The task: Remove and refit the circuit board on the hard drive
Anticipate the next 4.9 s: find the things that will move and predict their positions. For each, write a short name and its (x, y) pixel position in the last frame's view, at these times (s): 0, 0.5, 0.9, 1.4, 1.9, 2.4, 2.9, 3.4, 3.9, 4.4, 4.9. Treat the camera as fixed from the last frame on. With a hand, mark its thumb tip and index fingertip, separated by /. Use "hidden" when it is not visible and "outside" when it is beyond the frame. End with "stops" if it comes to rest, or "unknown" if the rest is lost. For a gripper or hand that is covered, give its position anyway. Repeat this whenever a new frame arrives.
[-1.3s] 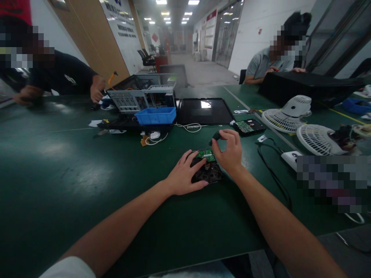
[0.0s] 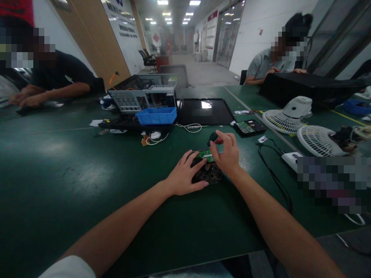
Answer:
screwdriver with dark green handle: (212, 140) (214, 140) (213, 141) (217, 140) stops
left hand: (207, 184)/(208, 159) (207, 184)/(208, 159) (206, 185)/(208, 159) (207, 185)/(208, 159) (174, 149)/(174, 145) (171, 148)/(171, 149) (188, 152)/(189, 153) (191, 153)/(193, 155) stops
right hand: (213, 142)/(217, 130) (213, 142)/(218, 134) (213, 143)/(218, 131) (216, 142)/(225, 131) stops

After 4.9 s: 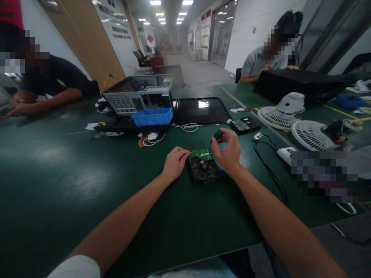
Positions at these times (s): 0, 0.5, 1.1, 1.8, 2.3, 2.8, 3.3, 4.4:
hard drive with green circuit board: (203, 165) (203, 165) (203, 166) (203, 164) (200, 157) (202, 160) stops
screwdriver with dark green handle: (216, 137) (216, 137) (205, 141) (229, 133) (228, 134) (222, 136) (217, 138) (217, 138)
left hand: (188, 153)/(192, 153) (185, 151)/(189, 151) (189, 155)/(188, 150) (203, 181)/(194, 148) (205, 172)/(199, 147) (198, 175)/(206, 160) stops
right hand: (214, 140)/(222, 129) (213, 139)/(222, 129) (204, 143)/(212, 133) (228, 133)/(236, 125) (227, 133)/(237, 125) (221, 135)/(231, 125) (215, 138)/(222, 128) (215, 138)/(222, 128)

